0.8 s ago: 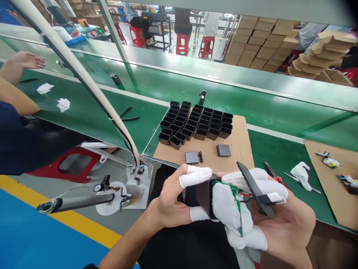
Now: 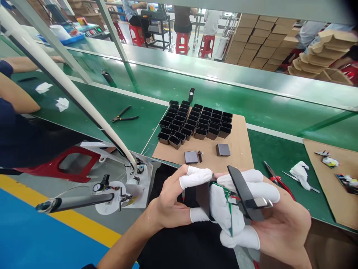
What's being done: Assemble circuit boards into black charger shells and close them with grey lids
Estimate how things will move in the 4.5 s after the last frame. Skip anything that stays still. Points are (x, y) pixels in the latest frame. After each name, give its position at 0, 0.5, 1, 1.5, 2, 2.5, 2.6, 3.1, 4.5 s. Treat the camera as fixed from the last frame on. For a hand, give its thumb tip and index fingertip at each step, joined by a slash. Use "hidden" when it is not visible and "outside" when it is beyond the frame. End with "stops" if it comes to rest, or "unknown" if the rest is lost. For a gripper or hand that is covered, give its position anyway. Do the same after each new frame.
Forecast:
black charger shell: (200, 197) (201, 196) (209, 200) (205, 188) (204, 178) (204, 179) (204, 179) (202, 181) (216, 176)
circuit board with wired lid: (225, 208) (222, 205) (212, 197) (208, 171) (213, 175) (213, 177) (212, 177) (221, 180) (274, 168)
left hand: (217, 223)/(210, 176) (217, 221)/(209, 176) (215, 236)/(203, 178) (194, 175)/(205, 174) (211, 177)/(204, 163) (213, 182)/(202, 169) (213, 181)/(203, 169) (220, 185)/(216, 177) (275, 171)/(263, 176)
right hand: (219, 234)/(235, 196) (214, 233)/(225, 195) (207, 229)/(214, 177) (210, 204)/(217, 174) (218, 183)/(218, 167) (217, 184)/(216, 167) (219, 182)/(216, 166) (227, 179)/(218, 170) (276, 162)/(264, 168)

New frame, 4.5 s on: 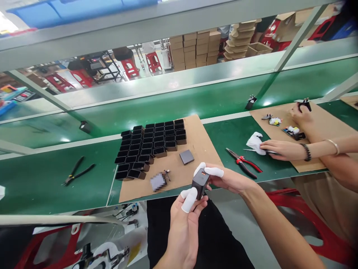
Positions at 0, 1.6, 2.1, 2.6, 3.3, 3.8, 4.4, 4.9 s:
black charger shell: (200, 183) (92, 126) stops
black charger shell: (158, 182) (158, 182) (158, 182) (158, 182) (158, 183) (159, 179) (167, 181) (164, 184)
left hand: (194, 188)/(198, 189) (138, 100)/(135, 112) unknown
right hand: (202, 170)/(198, 180) (208, 161)/(209, 165) unknown

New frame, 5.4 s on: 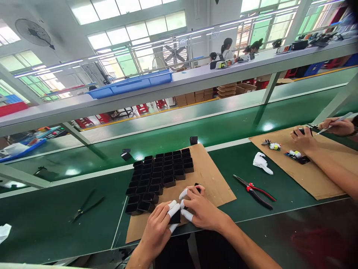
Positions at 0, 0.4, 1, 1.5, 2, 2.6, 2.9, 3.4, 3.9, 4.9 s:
black charger shell: (175, 217) (178, 216) (175, 206) (172, 223) (159, 247) (153, 264) (154, 266) outside outside (183, 211)
circuit board with wired lid: hidden (185, 212) (181, 197) (180, 214) (168, 237) (165, 252) (166, 254) (171, 255) (175, 256) (202, 197)
red and black needle-nose pliers: (251, 188) (251, 188) (250, 185) (247, 202) (217, 225) (201, 254) (202, 252) (204, 255) (209, 255) (230, 199)
left hand: (160, 226)/(177, 212) (176, 218)/(182, 208) (182, 205)/(174, 195) (176, 228)/(168, 211) (159, 256)/(150, 231) (148, 260)/(139, 240) (147, 262)/(141, 241) (150, 263)/(147, 245) (154, 267)/(153, 246) (180, 218)/(176, 202)
right hand: (184, 210)/(187, 214) (186, 209)/(188, 212) (252, 192)/(256, 195) (235, 208)/(241, 218) (202, 240)/(197, 228) outside outside outside outside/(199, 259) (225, 205)/(228, 207)

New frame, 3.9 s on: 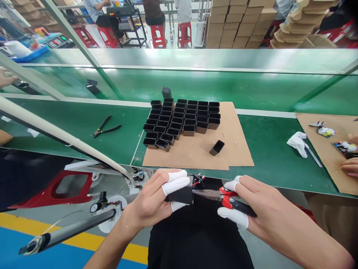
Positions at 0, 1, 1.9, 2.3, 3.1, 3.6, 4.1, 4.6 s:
black charger shell: (181, 194) (197, 158) (198, 152) stops
circuit board with wired lid: (194, 188) (221, 152) (214, 158) (211, 153) (244, 171) (231, 177) (244, 150) (234, 150)
black charger shell: (217, 147) (217, 147) (217, 147) (217, 147) (217, 147) (217, 147) (216, 145) (210, 158)
red and black needle-nose pliers: (226, 197) (251, 162) (233, 175) (250, 177) (254, 154) stops
left hand: (180, 193)/(188, 179) (201, 163)/(200, 148) (220, 151)/(219, 154) (215, 143)/(215, 147) (232, 150)/(248, 170) (236, 154)/(236, 173) (220, 153)/(223, 136) (220, 162)/(210, 143)
right hand: (224, 209)/(230, 201) (255, 165)/(255, 168) (233, 178)/(242, 187) (262, 179)/(260, 184) (260, 173)/(250, 158) (241, 178)/(226, 176) (246, 148)/(245, 146) (234, 150)/(234, 142)

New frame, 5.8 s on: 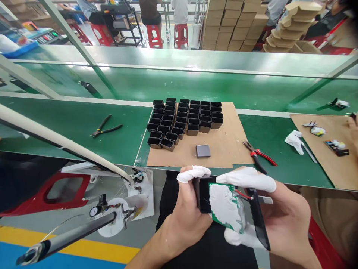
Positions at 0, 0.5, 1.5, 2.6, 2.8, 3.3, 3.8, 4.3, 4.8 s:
circuit board with wired lid: (226, 206) (218, 202) (215, 204) (207, 186) (206, 175) (216, 169) (215, 174) (215, 179) (218, 187)
black charger shell: (204, 194) (204, 194) (205, 197) (206, 196) (204, 195) (215, 179) (212, 178) (202, 186) (200, 184)
left hand: (227, 203)/(205, 175) (220, 205)/(208, 176) (221, 211)/(208, 179) (216, 195)/(208, 183) (207, 180)/(205, 178) (217, 187)/(209, 176) (213, 177)/(206, 169) (207, 191)/(203, 176) (214, 191)/(208, 185)
right hand: (221, 237)/(231, 184) (218, 225)/(225, 184) (215, 221)/(216, 188) (213, 221)/(219, 172) (212, 213)/(222, 176) (226, 191)/(224, 169) (225, 176)/(219, 168) (211, 192)/(219, 166) (208, 200)/(219, 173)

